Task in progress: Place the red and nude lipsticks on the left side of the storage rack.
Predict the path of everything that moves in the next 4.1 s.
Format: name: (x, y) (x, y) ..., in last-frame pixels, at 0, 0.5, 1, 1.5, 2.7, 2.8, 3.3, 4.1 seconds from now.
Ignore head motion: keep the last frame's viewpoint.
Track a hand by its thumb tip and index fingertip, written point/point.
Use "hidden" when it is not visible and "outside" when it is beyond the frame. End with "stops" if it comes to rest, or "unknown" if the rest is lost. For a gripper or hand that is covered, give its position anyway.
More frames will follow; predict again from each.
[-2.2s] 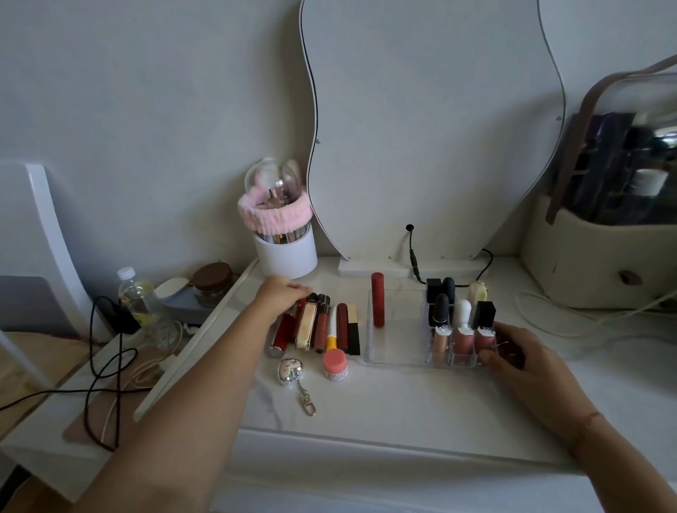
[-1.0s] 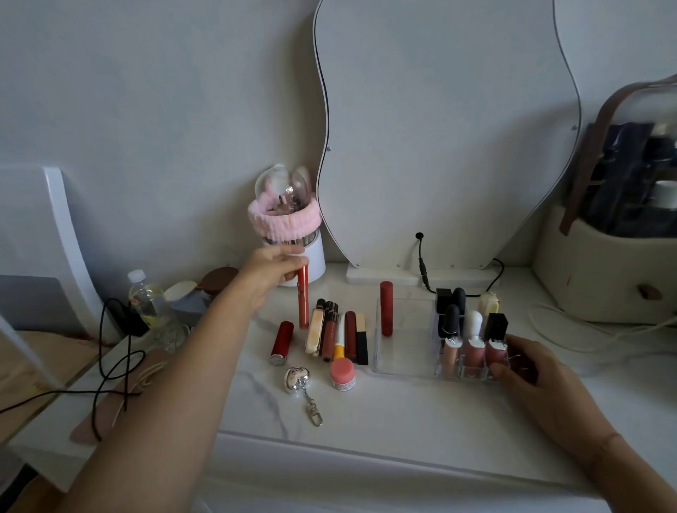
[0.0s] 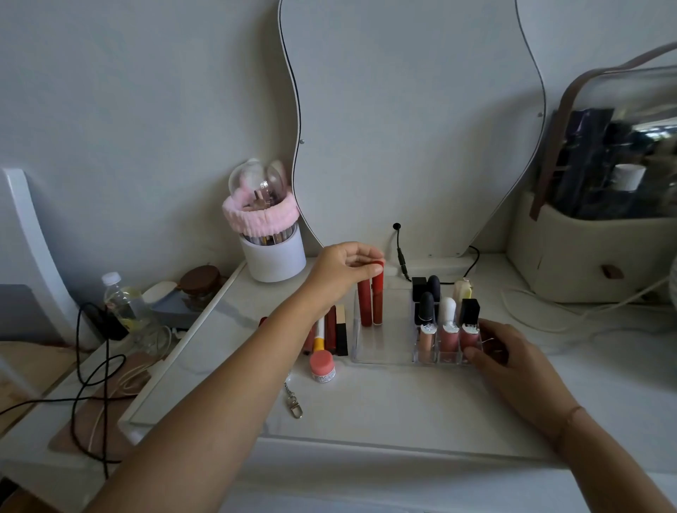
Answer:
nude lip gloss with dark cap: (301, 303) (301, 303) (301, 303) (299, 302) (399, 261) (395, 273) (388, 293) (387, 291)
left hand: (382, 267)/(383, 253) (381, 265)/(381, 252) (303, 288)/(298, 290) (303, 297)/(294, 299) (399, 228)/(401, 208) (399, 239)/(401, 221) (396, 265)/(400, 248) (318, 271)/(315, 269)

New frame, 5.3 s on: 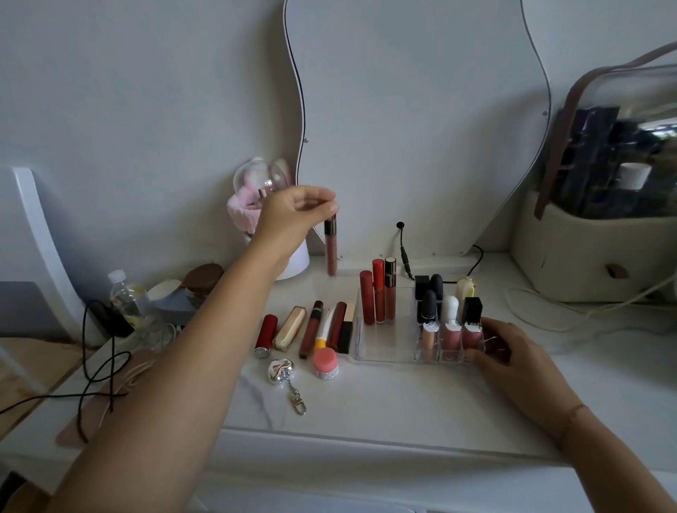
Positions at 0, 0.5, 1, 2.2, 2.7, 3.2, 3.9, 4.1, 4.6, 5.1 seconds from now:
nude lip gloss with dark cap: (331, 244) (413, 263) (408, 290) (416, 287) stops
rosy nude lip gloss with dark cap: (311, 329) (311, 329) hidden (312, 331) (331, 286) (368, 295) (364, 299) (365, 292) (404, 294) (405, 294)
left hand: (335, 207)/(333, 197) (408, 232)/(409, 217) (406, 262)/(409, 248) (327, 307)/(319, 306) (333, 248)/(334, 237) (373, 268)/(372, 258) (373, 278)/(370, 261) (374, 271)/(372, 258) (417, 270)/(412, 258) (417, 269)/(412, 255)

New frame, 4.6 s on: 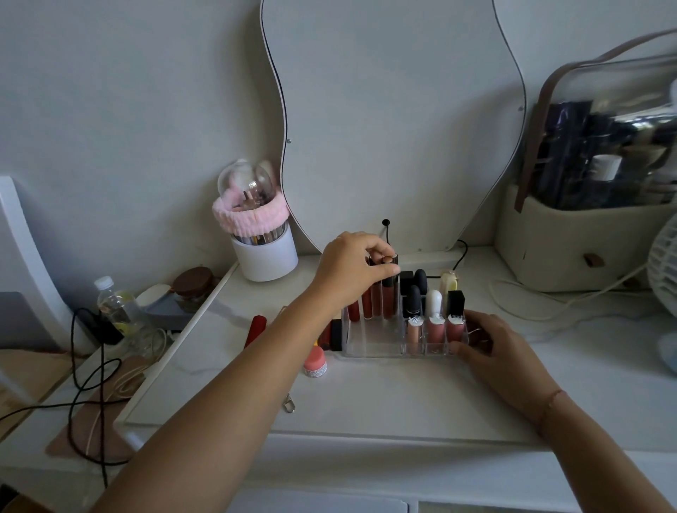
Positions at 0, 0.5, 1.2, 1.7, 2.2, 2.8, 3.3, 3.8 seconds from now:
dark red lip tint tube: (325, 337) (325, 337) (325, 337) (322, 327) (319, 280) (350, 303) stops
left hand: (400, 266)/(395, 254) (401, 265)/(395, 252) (325, 258)/(324, 257) (334, 306)/(325, 301) (319, 252)/(316, 242) (358, 286)/(355, 271) (357, 288)/(349, 268) (269, 302)/(257, 302)

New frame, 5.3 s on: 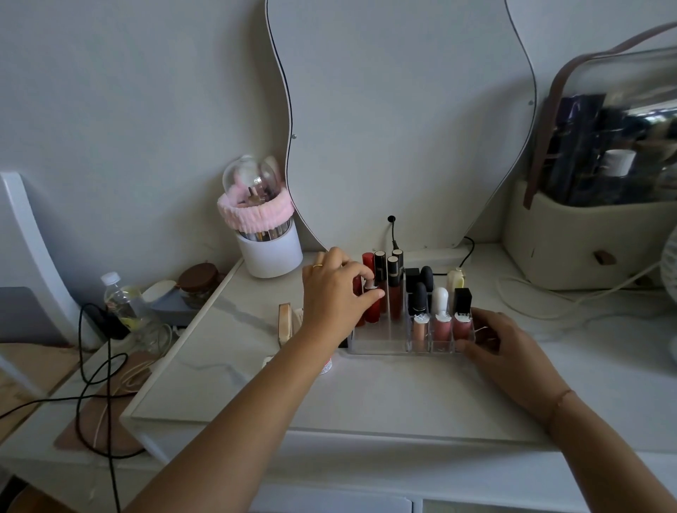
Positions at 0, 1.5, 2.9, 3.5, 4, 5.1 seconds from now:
gold lipstick case: (286, 323) (281, 317) (356, 312) (355, 318) stops
white tube with yellow cap: (298, 317) (298, 317) hidden (318, 319) (330, 258) (390, 294)
left hand: (381, 290)/(369, 284) (288, 299)/(282, 297) (355, 308)/(346, 287) (320, 329)/(311, 313) (347, 251)/(346, 254) (384, 281)/(381, 264)

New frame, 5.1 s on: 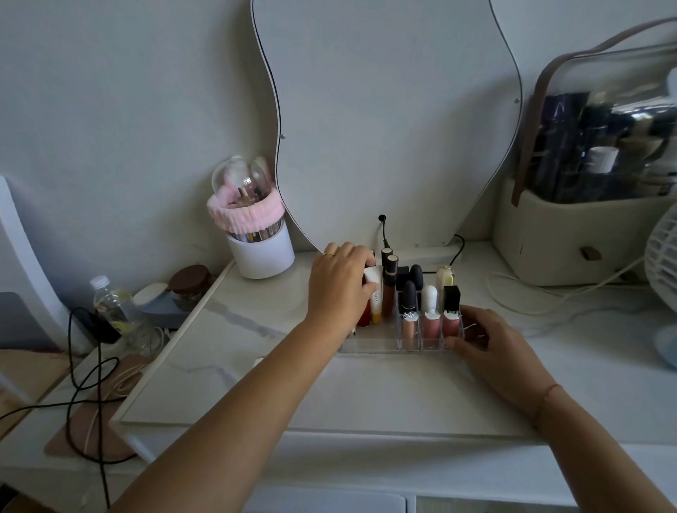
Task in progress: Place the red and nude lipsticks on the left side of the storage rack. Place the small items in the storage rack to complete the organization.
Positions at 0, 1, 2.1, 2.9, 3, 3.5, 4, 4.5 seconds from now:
white tube with yellow cap: (374, 293) (376, 273) stops
slim black and gold lipstick: (329, 326) (329, 326) (310, 272) (376, 302) stops
round silver keychain charm: (263, 369) (263, 369) (263, 369) (263, 369) (263, 369) (263, 369) (262, 366) (278, 316)
left hand: (374, 280)/(371, 263) (333, 261)/(324, 257) (306, 245)/(309, 234) (378, 283)/(372, 274) (380, 285)/(372, 273) (361, 285)/(350, 270) (279, 374)/(271, 358) (295, 321)/(285, 306)

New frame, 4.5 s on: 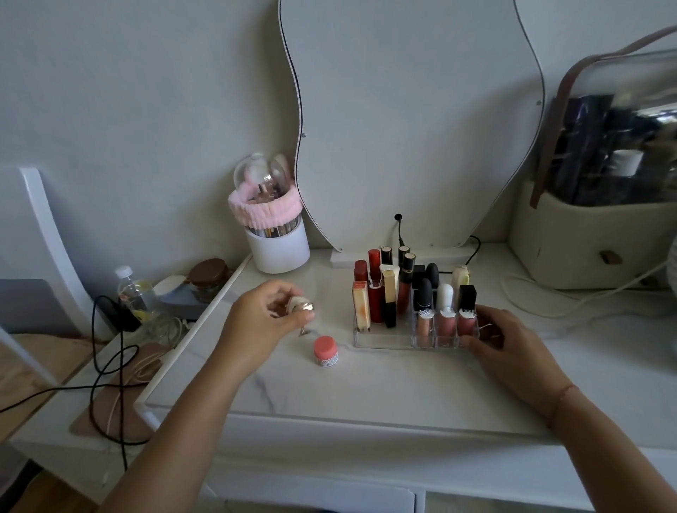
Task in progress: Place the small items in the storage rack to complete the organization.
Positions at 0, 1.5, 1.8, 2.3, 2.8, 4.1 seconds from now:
round silver keychain charm: (299, 307) (372, 331) (371, 331) (369, 331) hidden hidden
small jar with pink lid: (326, 351) hidden hidden (327, 350) (370, 321) (399, 327)
left hand: (313, 314)/(303, 299) (373, 333)/(373, 321) (370, 333)/(369, 321) (329, 341)/(327, 331) (383, 327)/(373, 308) (404, 330)/(397, 320)

